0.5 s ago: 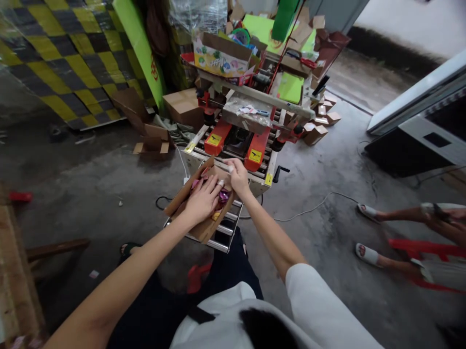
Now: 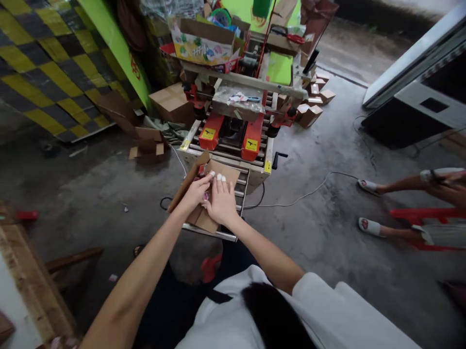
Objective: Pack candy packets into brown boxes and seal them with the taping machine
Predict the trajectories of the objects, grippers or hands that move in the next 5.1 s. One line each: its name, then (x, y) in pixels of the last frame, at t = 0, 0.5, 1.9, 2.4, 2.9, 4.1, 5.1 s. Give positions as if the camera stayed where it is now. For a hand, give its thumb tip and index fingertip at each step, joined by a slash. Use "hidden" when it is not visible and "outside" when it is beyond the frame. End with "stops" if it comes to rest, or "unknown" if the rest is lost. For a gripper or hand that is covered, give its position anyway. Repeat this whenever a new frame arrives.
brown cardboard box of candy packets: hidden hidden hidden hidden (214, 201) (212, 199) (221, 192)
right hand: (201, 198)/(212, 177) (218, 183)/(225, 163) outside outside (240, 175)/(229, 166) (214, 175)/(215, 175) (217, 231)/(218, 196)

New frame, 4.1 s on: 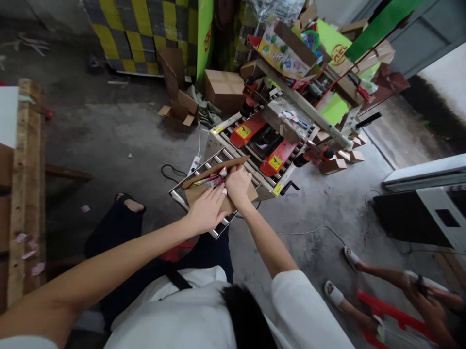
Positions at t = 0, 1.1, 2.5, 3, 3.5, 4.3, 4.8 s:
brown cardboard box of candy packets: (218, 189) (229, 187) hidden hidden hidden hidden hidden
brown cardboard box of candy packets: hidden hidden hidden (131, 261) (219, 188) (219, 188) (217, 193)
left hand: (227, 212)/(227, 192) (219, 194)/(215, 177) unknown
right hand: (231, 170)/(231, 170) (208, 219)/(226, 190) unknown

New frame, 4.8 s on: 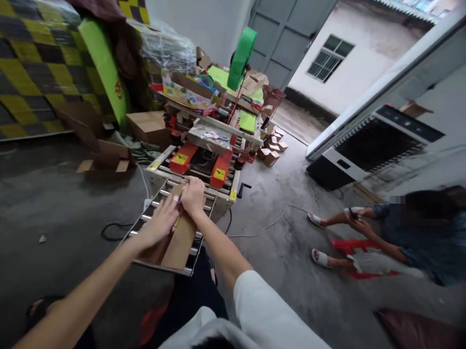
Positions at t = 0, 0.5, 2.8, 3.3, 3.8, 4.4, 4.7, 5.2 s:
brown cardboard box of candy packets: hidden hidden hidden (25, 291) (168, 218) (156, 230) (160, 228) (183, 221)
left hand: (182, 211)/(181, 205) (175, 221)/(179, 207) unknown
right hand: (186, 187)/(184, 181) (173, 219)/(185, 196) unknown

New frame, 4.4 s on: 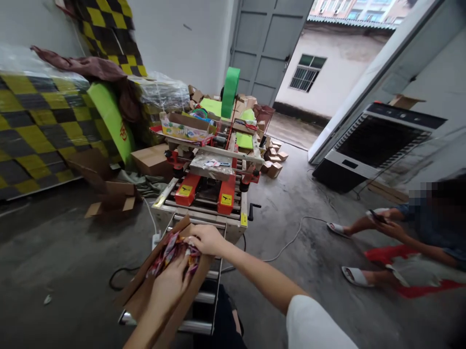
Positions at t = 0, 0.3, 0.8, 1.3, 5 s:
brown cardboard box of candy packets: (167, 276) (172, 273) (196, 261) (192, 259) hidden
left hand: (186, 265)/(192, 252) (182, 259)/(186, 245) (202, 248)/(191, 233) (181, 235)/(185, 225) (183, 272)/(185, 250)
right hand: (186, 240)/(187, 241) (184, 234)/(186, 234) (205, 246)/(204, 228) (199, 254)/(198, 232) (199, 240)/(194, 237)

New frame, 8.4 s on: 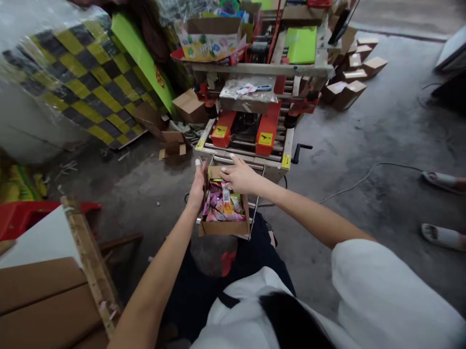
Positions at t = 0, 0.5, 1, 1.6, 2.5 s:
brown cardboard box of candy packets: (224, 201) (232, 196) (229, 194) (234, 195) (230, 195)
left hand: (204, 170)/(208, 159) (225, 177)/(223, 165) (210, 171)/(215, 160) (234, 180)/(229, 167) (219, 192)/(219, 179)
right hand: (224, 183)/(220, 176) (245, 163)/(239, 150) (223, 216)/(218, 197) (251, 192)/(250, 173) (234, 192)/(232, 174)

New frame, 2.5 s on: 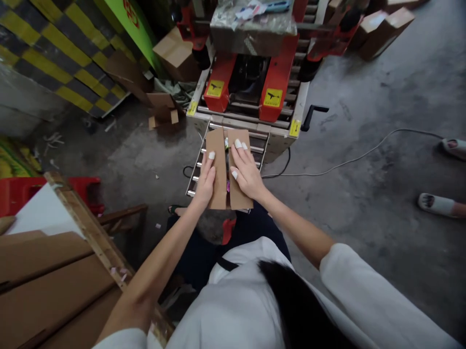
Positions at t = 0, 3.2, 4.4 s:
brown cardboard box of candy packets: hidden (215, 168) (223, 160)
left hand: (215, 166)/(215, 151) (196, 176)/(169, 163) (185, 160)/(182, 140)
right hand: (233, 166)/(231, 144) (248, 150)/(239, 124) (229, 156)/(227, 138)

